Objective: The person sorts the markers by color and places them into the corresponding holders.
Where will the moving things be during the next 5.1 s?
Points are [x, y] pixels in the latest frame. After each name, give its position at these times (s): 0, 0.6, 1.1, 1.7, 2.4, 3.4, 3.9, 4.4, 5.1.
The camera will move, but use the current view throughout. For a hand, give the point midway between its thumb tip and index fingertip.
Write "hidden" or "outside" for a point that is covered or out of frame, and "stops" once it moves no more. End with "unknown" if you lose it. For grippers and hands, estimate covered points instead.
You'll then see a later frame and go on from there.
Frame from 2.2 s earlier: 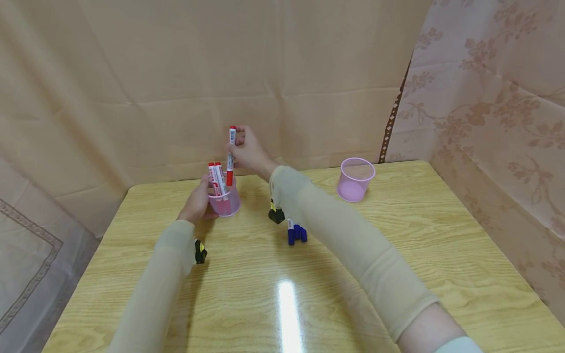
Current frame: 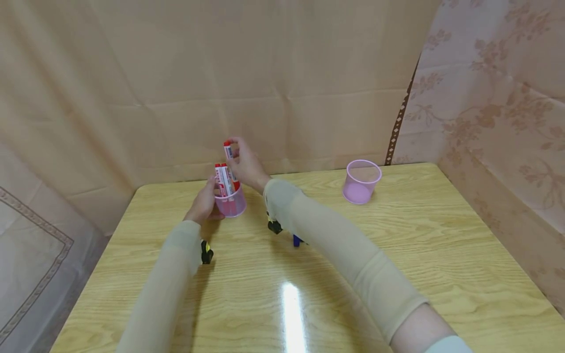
white marker with red cap: [232, 168] [231, 172] [228, 175] [226, 178] [227, 175] [221, 176] hidden hidden [221, 178]
right hand: [228, 150] [227, 156] [226, 160] [225, 162] [227, 166] [220, 176] stops

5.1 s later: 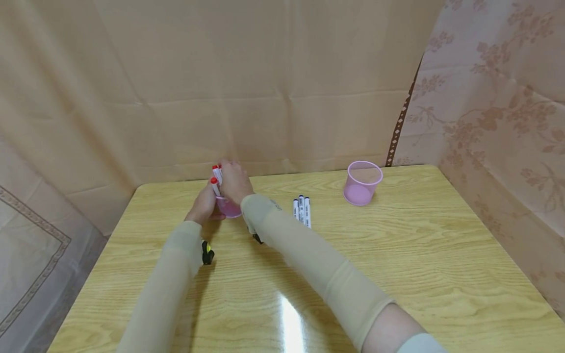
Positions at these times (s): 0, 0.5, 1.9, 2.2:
left hand: [221, 183] [222, 183] [221, 181] [209, 171]
right hand: [220, 173] [225, 172] [233, 173] [250, 163]

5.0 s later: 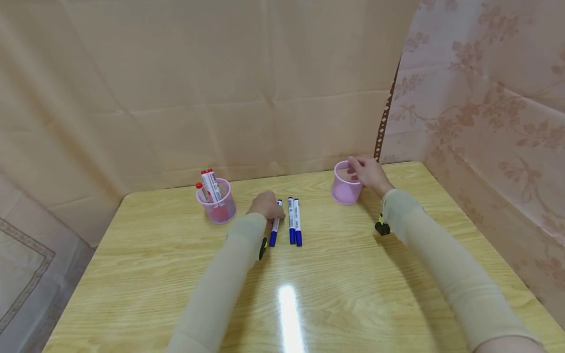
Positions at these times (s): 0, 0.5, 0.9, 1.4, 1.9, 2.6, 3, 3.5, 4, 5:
white marker with blue cap: [276, 223] [276, 223] [277, 223] [276, 222] [277, 223] [276, 223] [276, 223] [293, 208] [307, 203] [332, 191]
left hand: [280, 216] [281, 216] [282, 216] [282, 216] [282, 216] [281, 216] [280, 215] [300, 197] [314, 191] [337, 175]

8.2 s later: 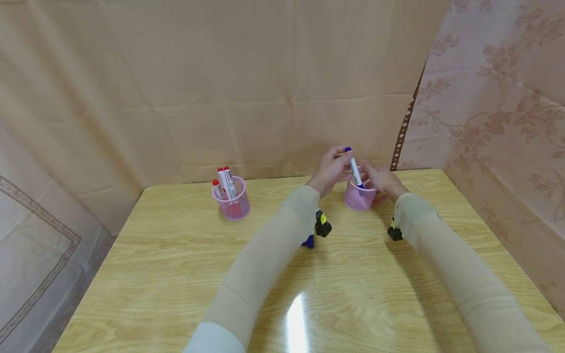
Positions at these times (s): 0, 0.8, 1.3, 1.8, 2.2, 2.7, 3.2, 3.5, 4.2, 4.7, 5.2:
white marker with blue cap: [357, 174] [360, 178] [363, 181] [364, 182] [365, 183] [365, 184] [365, 184] [365, 184] [363, 182] stops
left hand: [353, 152] [362, 158] [367, 161] [367, 161] [367, 164] [367, 166] [367, 166] [366, 164] [364, 162] [361, 162] [357, 163]

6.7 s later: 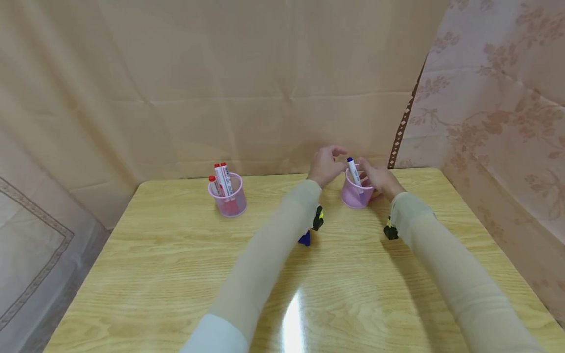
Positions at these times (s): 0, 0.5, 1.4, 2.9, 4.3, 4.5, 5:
white marker with blue cap: [302, 239] [302, 239] [299, 220] [289, 223] [290, 220] [292, 219] [306, 218]
left hand: [350, 159] [321, 177] [297, 205] [295, 207] [294, 209] [299, 207] [314, 206]

